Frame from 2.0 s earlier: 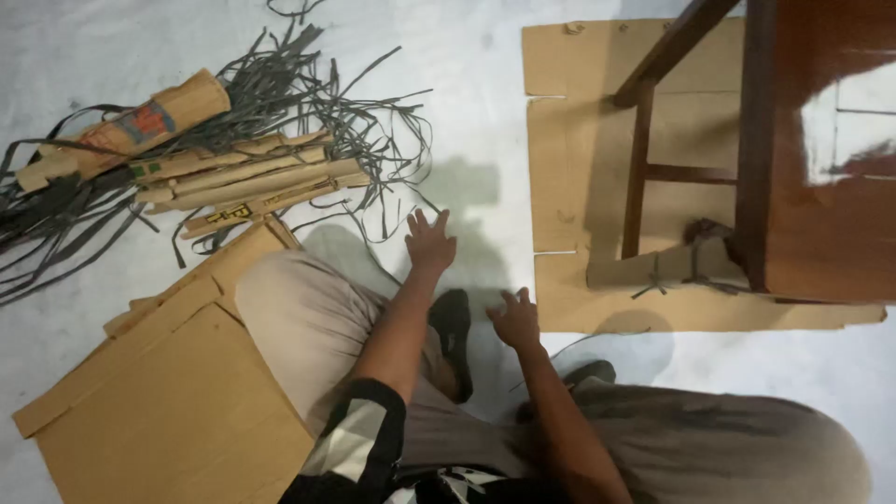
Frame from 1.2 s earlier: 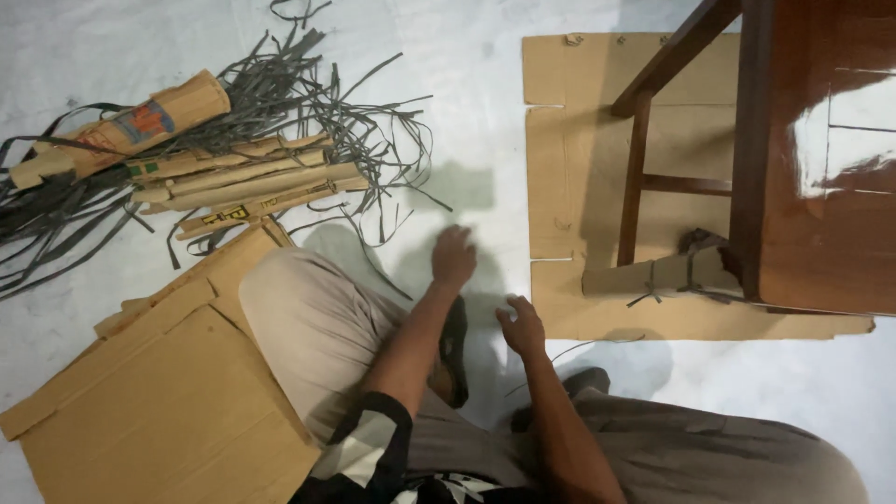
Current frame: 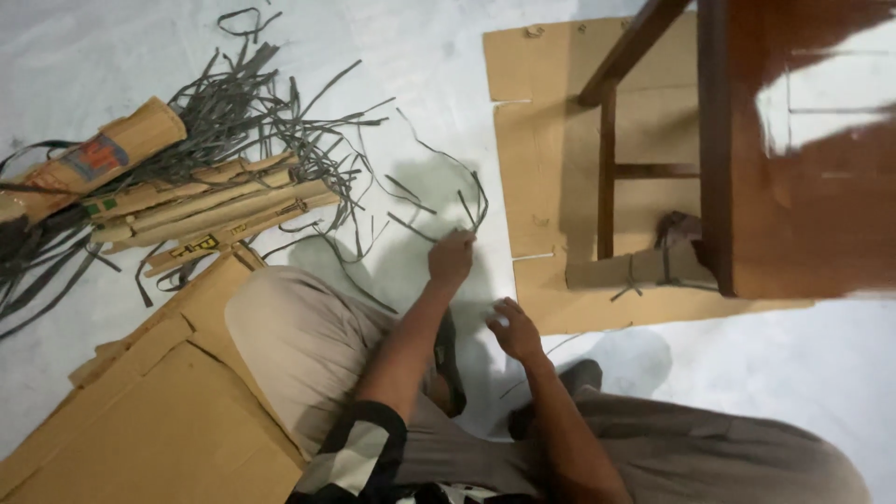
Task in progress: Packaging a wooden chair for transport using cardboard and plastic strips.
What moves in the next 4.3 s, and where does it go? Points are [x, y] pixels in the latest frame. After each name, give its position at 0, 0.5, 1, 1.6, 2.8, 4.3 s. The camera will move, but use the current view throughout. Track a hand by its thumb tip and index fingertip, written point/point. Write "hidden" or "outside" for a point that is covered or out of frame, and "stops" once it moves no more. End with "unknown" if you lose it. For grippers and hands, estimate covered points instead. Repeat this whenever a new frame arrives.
thin black plastic strip: [459, 164] [478, 191] [477, 194] [545, 272] [613, 298] [603, 306]
thin black plastic strip: [466, 209] [494, 249] stops
left hand: [469, 244]/[472, 238] [473, 263]/[475, 263] [477, 273]/[477, 266] [526, 309]/[528, 296] [606, 270]/[612, 269] [591, 310]/[583, 303]
right hand: [486, 324]/[492, 308] [500, 320]/[503, 310] [496, 323]/[499, 317] [560, 295]/[542, 296] [637, 297]/[633, 307] [603, 330]/[592, 326]

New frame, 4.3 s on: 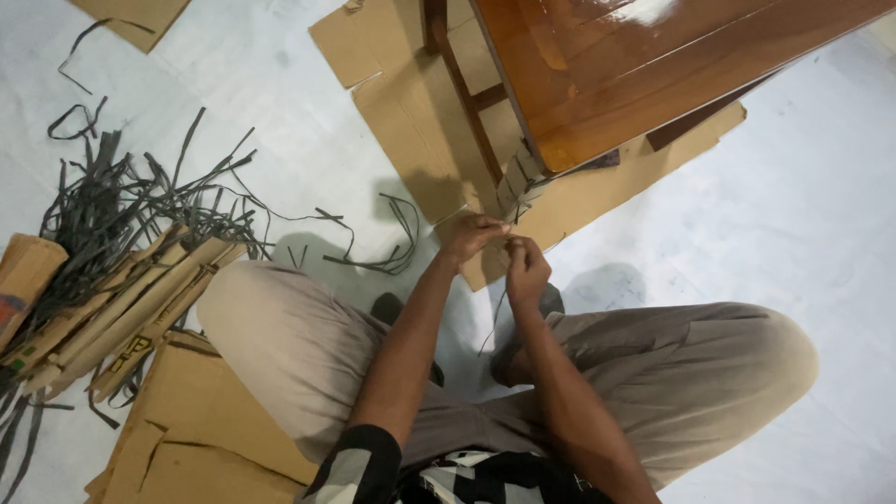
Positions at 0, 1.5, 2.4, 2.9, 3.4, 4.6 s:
left hand: [507, 229]/[502, 225] [501, 218]/[495, 218] [496, 222]/[496, 220] [495, 232]/[498, 219] [490, 231]/[484, 233] [484, 237]/[483, 230]
right hand: [519, 243]/[509, 244] [504, 234]/[507, 236] [499, 233]/[499, 233] [503, 235]/[502, 231] [508, 239]/[510, 235] [519, 240]/[524, 243]

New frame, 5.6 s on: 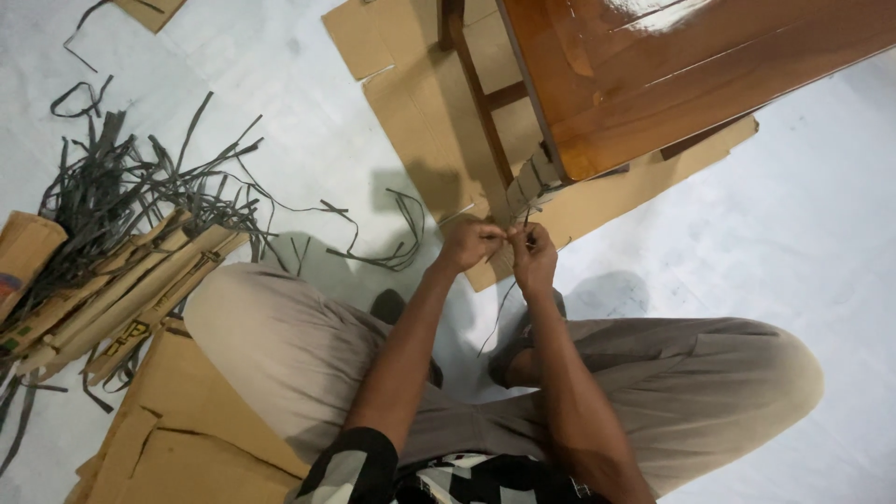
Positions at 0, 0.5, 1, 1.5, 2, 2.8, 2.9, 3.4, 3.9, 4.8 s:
left hand: [501, 247]/[502, 239] [496, 237]/[493, 233] [509, 222]/[508, 224] [515, 222]/[510, 228] [512, 231]/[507, 225] [498, 226]/[498, 221] [499, 225]/[498, 221] [499, 228]/[497, 224] [500, 233]/[500, 225] [422, 251]/[424, 244]
right hand: [509, 229]/[514, 236] [510, 235]/[510, 233] [512, 233]/[513, 231] [519, 228]/[519, 233] [513, 235]/[511, 230] [525, 232]/[526, 236] [529, 228]/[529, 236] [531, 230]/[524, 240] [548, 219]/[546, 221] [503, 252]/[501, 254]

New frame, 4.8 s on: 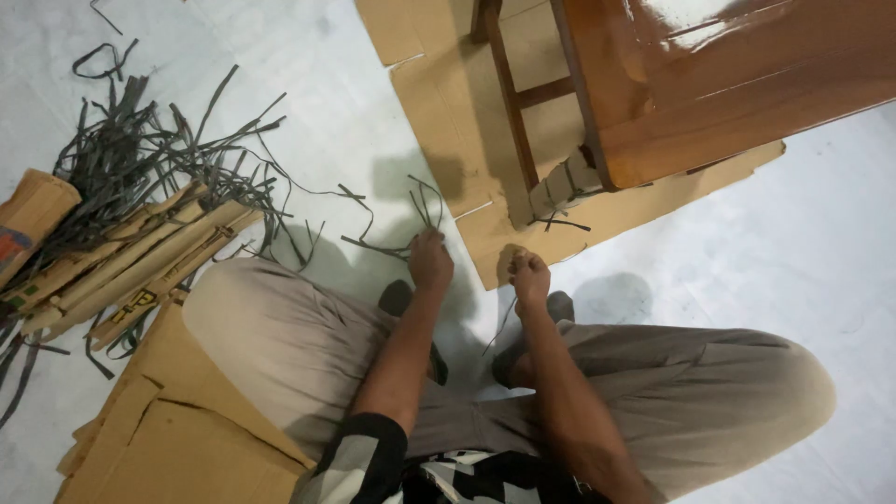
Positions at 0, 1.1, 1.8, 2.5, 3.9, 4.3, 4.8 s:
thin black plastic strip: [423, 210] [492, 217] [525, 225] [530, 235] [527, 250] stops
left hand: [440, 246]/[443, 239] [513, 237]/[508, 236] [510, 217]/[513, 201] [510, 216]/[502, 215] [524, 261]/[517, 254] [516, 262]/[511, 254] [503, 261]/[511, 256]
right hand: [521, 255]/[518, 257] [523, 251]/[524, 260] [569, 220]/[566, 223] [545, 224]/[544, 210] [522, 262]/[523, 270] [521, 269]/[521, 271] [524, 246]/[526, 251]

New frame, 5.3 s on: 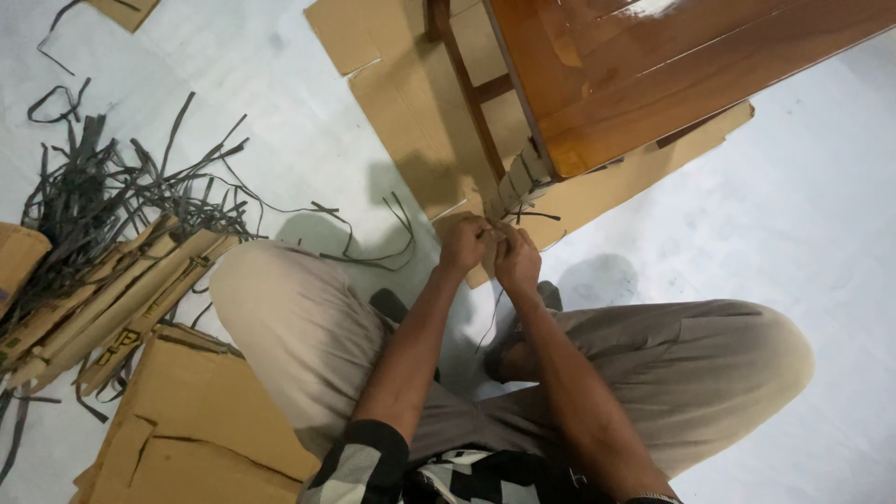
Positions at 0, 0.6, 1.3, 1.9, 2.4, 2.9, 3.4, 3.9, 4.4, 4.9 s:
left hand: [488, 232]/[490, 229] [491, 226]/[490, 227] [491, 238]/[492, 224] [478, 224]/[477, 221] [477, 221]/[476, 220] [492, 235]/[488, 227] [495, 239]/[494, 232] [494, 244]/[494, 234] [482, 213]/[480, 226] [501, 222]/[494, 221]
right hand: [500, 241]/[496, 230] [500, 235]/[503, 236] [501, 242]/[500, 239] [507, 233]/[514, 235] [508, 239]/[517, 237] [497, 242]/[496, 246] [497, 226]/[504, 232] stops

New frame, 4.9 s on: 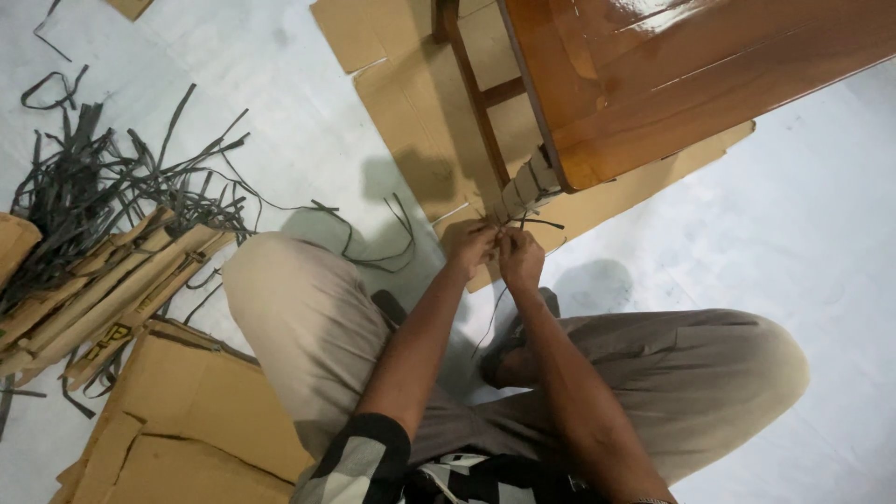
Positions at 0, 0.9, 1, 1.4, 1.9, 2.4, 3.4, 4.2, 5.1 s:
thin black plastic strip: [500, 227] [497, 227] [499, 228] [496, 230] [495, 225] [494, 225] [492, 231] [514, 254] [514, 254]
left hand: [501, 225]/[494, 225] [494, 234]/[494, 233] [496, 239]/[497, 229] [491, 238]/[491, 229] [484, 226]/[483, 221] [481, 223]/[480, 219] [485, 234]/[485, 229] [474, 151]/[473, 150] outside
right hand: [502, 235]/[505, 236] [502, 239]/[503, 235] [500, 239]/[502, 234] [502, 240]/[501, 235] [508, 237]/[513, 236] [502, 237]/[508, 235] [493, 243]/[501, 243] [612, 198]/[617, 197] [669, 162]/[688, 133]

